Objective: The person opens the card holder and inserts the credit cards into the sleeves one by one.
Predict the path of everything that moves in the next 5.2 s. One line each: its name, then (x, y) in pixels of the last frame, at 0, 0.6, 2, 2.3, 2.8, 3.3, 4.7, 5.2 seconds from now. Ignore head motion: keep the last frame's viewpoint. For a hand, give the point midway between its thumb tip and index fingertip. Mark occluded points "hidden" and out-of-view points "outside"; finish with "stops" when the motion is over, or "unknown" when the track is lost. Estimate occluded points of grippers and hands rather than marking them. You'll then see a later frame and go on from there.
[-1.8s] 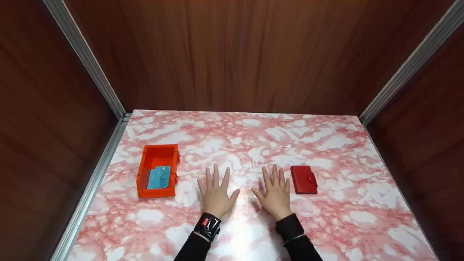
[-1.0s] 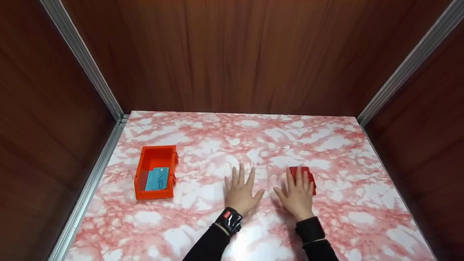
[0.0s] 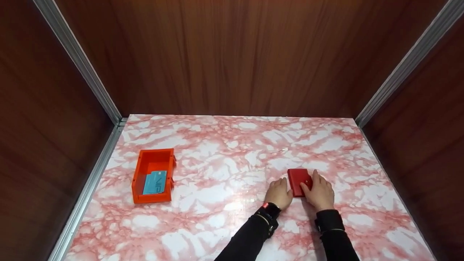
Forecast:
red card holder: (300, 182) (300, 182) (270, 177) (259, 177) (245, 178) stops
left hand: (292, 181) (297, 188) (266, 174) (253, 174) (240, 174) stops
right hand: (313, 175) (311, 181) (282, 174) (270, 174) (257, 175) (254, 177) stops

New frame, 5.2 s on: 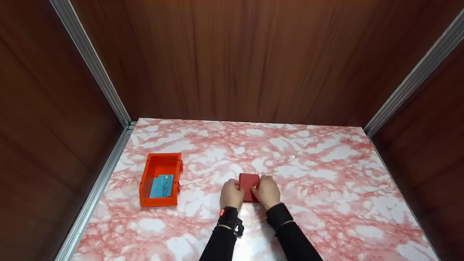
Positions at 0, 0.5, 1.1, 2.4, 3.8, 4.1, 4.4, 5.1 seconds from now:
left hand: (245, 184) (245, 184) (245, 184) (244, 184) (245, 184) (244, 184) (244, 183) (260, 181)
right hand: (260, 183) (260, 184) (262, 183) (272, 183) stops

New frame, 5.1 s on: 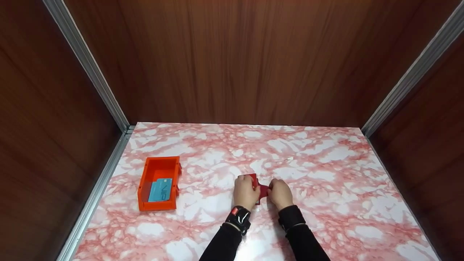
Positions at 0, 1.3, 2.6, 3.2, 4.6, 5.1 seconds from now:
red card holder: (254, 188) (252, 190) (241, 190) stops
left hand: (259, 183) (251, 180) (225, 183) stops
right hand: (273, 187) (273, 188) (274, 187) (274, 188) (268, 181) (250, 184)

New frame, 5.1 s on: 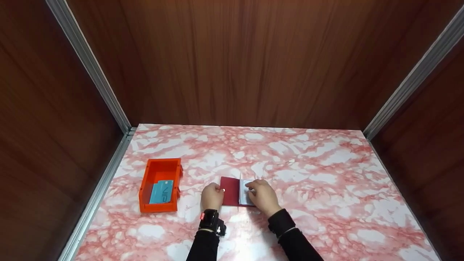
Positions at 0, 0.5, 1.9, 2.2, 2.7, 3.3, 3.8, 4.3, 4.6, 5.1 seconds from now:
right hand: (251, 186) (241, 192) (241, 196) (241, 196) (241, 196) (253, 183) (260, 181) (260, 183) (259, 184) (255, 186)

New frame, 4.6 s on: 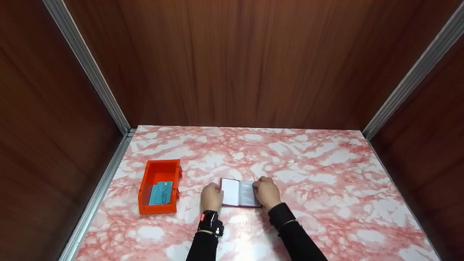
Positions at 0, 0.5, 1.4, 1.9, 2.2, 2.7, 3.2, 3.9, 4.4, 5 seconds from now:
left hand: (225, 188) (225, 188) (225, 188) (225, 188) (225, 188) (224, 186) (223, 182) (208, 168) (183, 163) (167, 173)
right hand: (258, 185) (254, 187) (251, 185) (244, 187) (242, 190) (242, 192) stops

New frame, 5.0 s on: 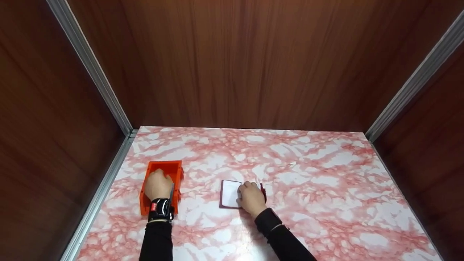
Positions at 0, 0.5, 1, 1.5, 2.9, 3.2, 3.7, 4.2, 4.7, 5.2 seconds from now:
teal VIP credit card: (167, 193) (167, 193) (172, 184) (172, 186) (172, 184) (171, 185) (169, 184) (168, 177) (174, 169) (197, 166)
left hand: (169, 174) (171, 184) (173, 188) (174, 188) (173, 184) (169, 183) (166, 181) (166, 171) (172, 159) (195, 156)

